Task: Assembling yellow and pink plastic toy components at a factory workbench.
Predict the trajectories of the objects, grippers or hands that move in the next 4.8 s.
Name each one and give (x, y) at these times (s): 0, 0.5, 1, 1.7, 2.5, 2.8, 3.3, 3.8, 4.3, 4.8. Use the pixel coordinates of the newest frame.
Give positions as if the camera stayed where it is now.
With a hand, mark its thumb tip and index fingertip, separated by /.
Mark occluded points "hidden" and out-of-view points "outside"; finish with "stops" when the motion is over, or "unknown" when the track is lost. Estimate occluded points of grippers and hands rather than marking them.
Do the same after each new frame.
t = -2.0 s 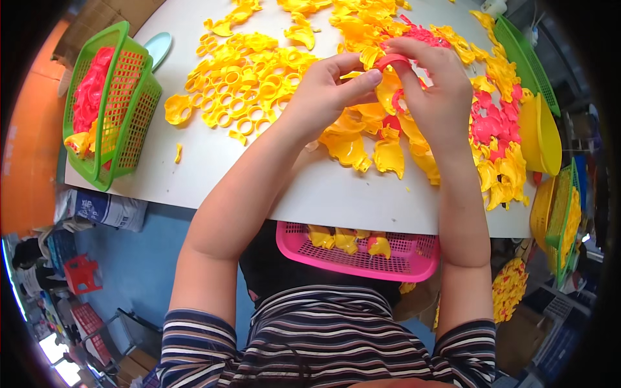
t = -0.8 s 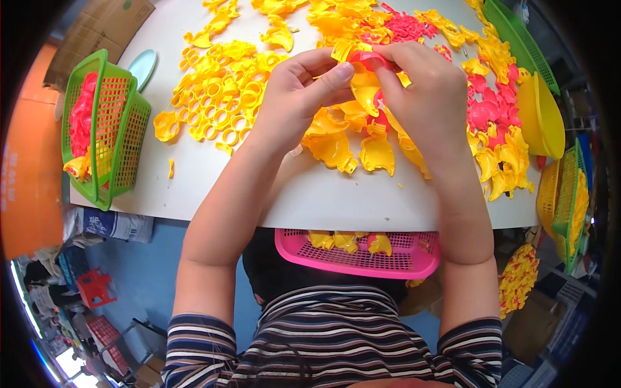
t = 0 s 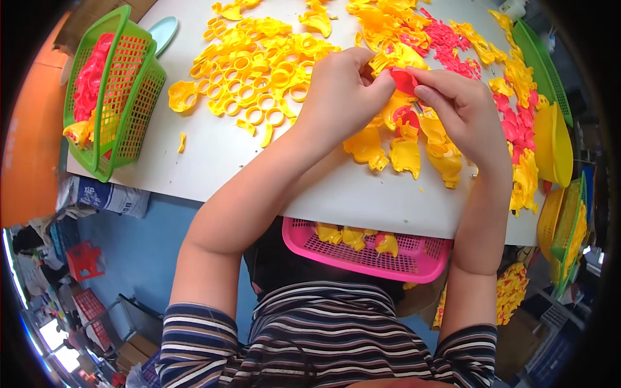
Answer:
yellow toy shell half with metal pin: (391, 73) (401, 74) (380, 61) (363, 68) (397, 64) (397, 67) (404, 67) (423, 72) (433, 76) (441, 81)
pink curved toy piece: (404, 81) (409, 78) (366, 47) (360, 40) (397, 74) (401, 80) (408, 76) (420, 85) (427, 89) (431, 92)
yellow toy shell half: hidden hidden (485, 56) (402, 49) (423, 74) (436, 66) (429, 57) (427, 48) (433, 51) (435, 49)
left hand: (387, 78)/(375, 80) (403, 72)/(392, 77) (375, 63)/(364, 46) (377, 42)/(371, 30) (418, 95)/(410, 49) (412, 95)/(410, 54) (415, 91)/(411, 52) (424, 97)/(421, 59) (429, 104)/(427, 67) (430, 104)/(430, 66)
right hand: (420, 92)/(409, 75) (417, 93)/(410, 74) (484, 59)/(489, 51) (422, 58)/(420, 53) (438, 76)/(423, 61) (441, 73)/(429, 55) (448, 70)/(432, 47) (453, 77)/(438, 52) (458, 83)/(441, 55) (467, 86)/(449, 51)

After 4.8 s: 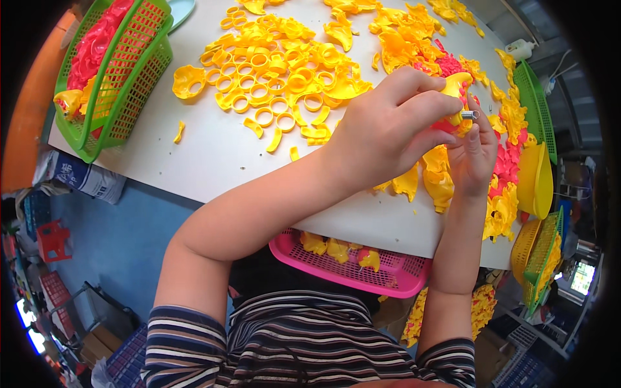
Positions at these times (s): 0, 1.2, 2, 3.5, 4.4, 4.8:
yellow toy shell half with metal pin: (454, 118) (458, 130) (465, 141) (417, 112) (435, 114) (433, 111)
pink curved toy piece: (443, 126) hidden hidden (407, 105) (427, 114) (434, 117)
yellow toy shell half: (456, 89) (459, 100) (467, 102) (422, 94) (424, 101) (423, 110)
left hand: (443, 138)/(454, 107) (440, 144)/(457, 126) (443, 149)/(471, 101) (438, 111)/(427, 79) (436, 104)/(431, 88) (430, 134)/(441, 89)
right hand: (475, 126)/(463, 90) (472, 139)/(459, 103) (481, 148)/(472, 104) (422, 132)/(444, 88) (438, 129)/(440, 97) (459, 97)/(423, 101)

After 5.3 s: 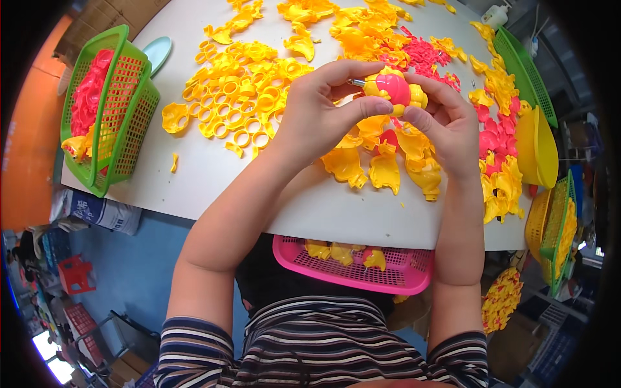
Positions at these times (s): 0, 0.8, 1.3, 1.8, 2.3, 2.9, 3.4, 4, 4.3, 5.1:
yellow toy shell half with metal pin: (392, 82) (362, 72) (339, 46) (258, 33) (265, 33) (261, 33) (363, 56) (369, 70) (366, 71) (380, 254)
pink curved toy piece: (394, 88) (366, 69) (342, 44) (251, 24) (252, 21) (251, 21) (358, 52) (372, 67) (370, 67) hidden
yellow toy shell half: (394, 105) (365, 86) (345, 60) (268, 37) (274, 36) (271, 36) (360, 66) (368, 83) (368, 85) (380, 256)
left hand: (387, 109)/(380, 69) (368, 77)/(358, 59) (342, 53)/(325, 38) (246, 30)/(240, 29) (239, 29)/(240, 29) (236, 29)/(237, 29) (358, 63)/(340, 39) (368, 82)/(360, 54) (371, 78)/(358, 54) (314, 285)/(319, 265)
right hand: (407, 112)/(408, 78) (480, 101)/(482, 99) (478, 104)/(480, 100) (380, 54)/(384, 44) (412, 57)/(422, 47) (306, 77)/(314, 72) (385, 82)/(390, 62) (397, 89)/(393, 72) (401, 85)/(397, 68) (405, 272)/(408, 260)

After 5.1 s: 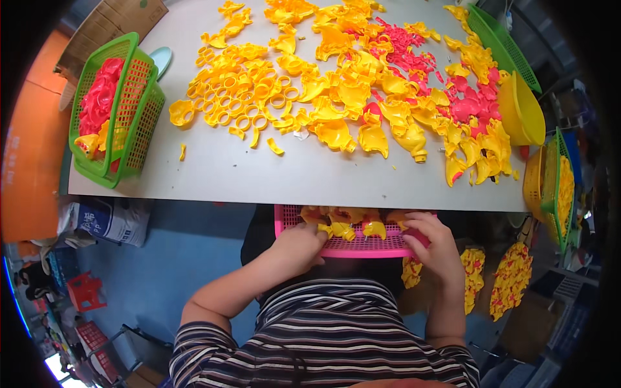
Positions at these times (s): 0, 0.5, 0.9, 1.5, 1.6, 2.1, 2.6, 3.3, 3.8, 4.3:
pink mesh basket: (353, 231) (345, 242) (344, 239) (342, 241) (338, 237) stops
yellow toy shell half: hidden (283, 41) (283, 41) (288, 33) (306, 32) (351, 65) (358, 64) stops
yellow toy shell half: hidden hidden hidden hidden hidden (217, 38) (217, 38) (223, 36) (225, 36) (334, 36)
left hand: (321, 262)/(324, 242) (302, 282)/(304, 267) (263, 60)/(257, 57) (280, 33)/(270, 24) (294, 31)/(285, 23) (337, 46)/(338, 49) (331, 48)/(338, 55) (221, 48)/(209, 34) (216, 38)/(210, 32) (321, 33)/(311, 39)
right hand: (408, 238)/(409, 225) (403, 274)/(402, 254) (443, 221)/(449, 230) (429, 239)/(430, 233) (446, 231)/(443, 221) (378, 68)/(373, 62) (382, 70)/(381, 68) (380, 77)/(383, 78) (375, 80)/(379, 82) (384, 65)/(385, 66)

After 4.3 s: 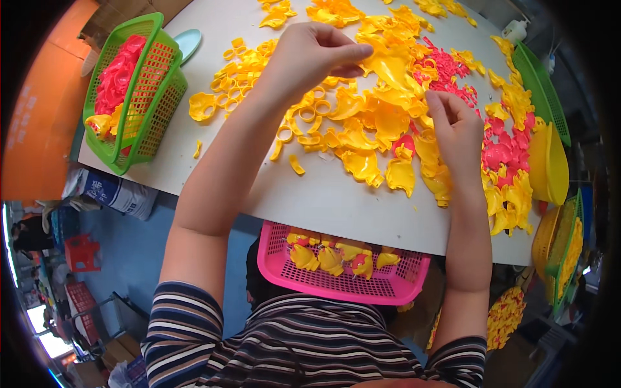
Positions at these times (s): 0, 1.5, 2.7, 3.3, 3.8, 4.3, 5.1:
yellow toy shell half: (386, 66) (399, 85) (385, 86) (385, 89) (394, 104) (405, 114) (389, 88)
small metal pin: hidden (443, 100) hidden (423, 112) (424, 121) (419, 108) (411, 62)
left hand: (367, 49)/(354, 53) (391, 92)/(377, 70) (393, 93)/(376, 82) (406, 95)/(395, 79) (411, 118)/(411, 101) (398, 92)/(399, 83) (407, 102)/(397, 76)
right hand: (427, 97)/(428, 96) (454, 96)/(444, 93) (421, 117)/(421, 113) (425, 120)/(428, 109) (428, 130)/(430, 113) (486, 91)/(483, 91) (444, 83)/(443, 74)

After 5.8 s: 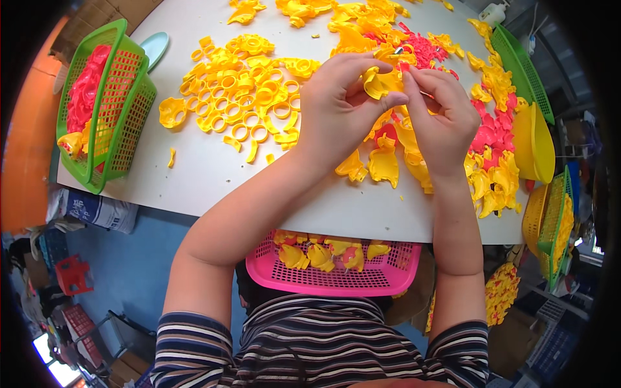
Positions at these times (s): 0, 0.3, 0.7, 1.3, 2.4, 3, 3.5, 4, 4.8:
yellow toy shell half: (383, 82) (382, 83) (377, 82) (371, 77) (384, 88) (380, 85) (382, 90) stops
small metal pin: (399, 50) (397, 52) (394, 55) (390, 59) (406, 93) (404, 90) (409, 93) stops
small pink toy insert: (405, 67) (399, 69) (389, 77) (389, 78) (391, 100) (388, 97) (391, 99) (390, 99) (389, 104)
left hand: (397, 99)/(384, 67) (400, 98)/(385, 69) (395, 98)/(380, 70) (388, 95)/(379, 62) (372, 61)/(377, 71) (368, 57)/(375, 70) (366, 56)/(380, 68) stops
right hand: (405, 81)/(409, 71) (402, 83)/(405, 73) (397, 93)/(398, 83) (399, 102)/(394, 85) (451, 45)/(454, 38) (418, 42)/(423, 40) (413, 61)/(418, 71) (431, 61)/(431, 62) (487, 105)/(491, 107)

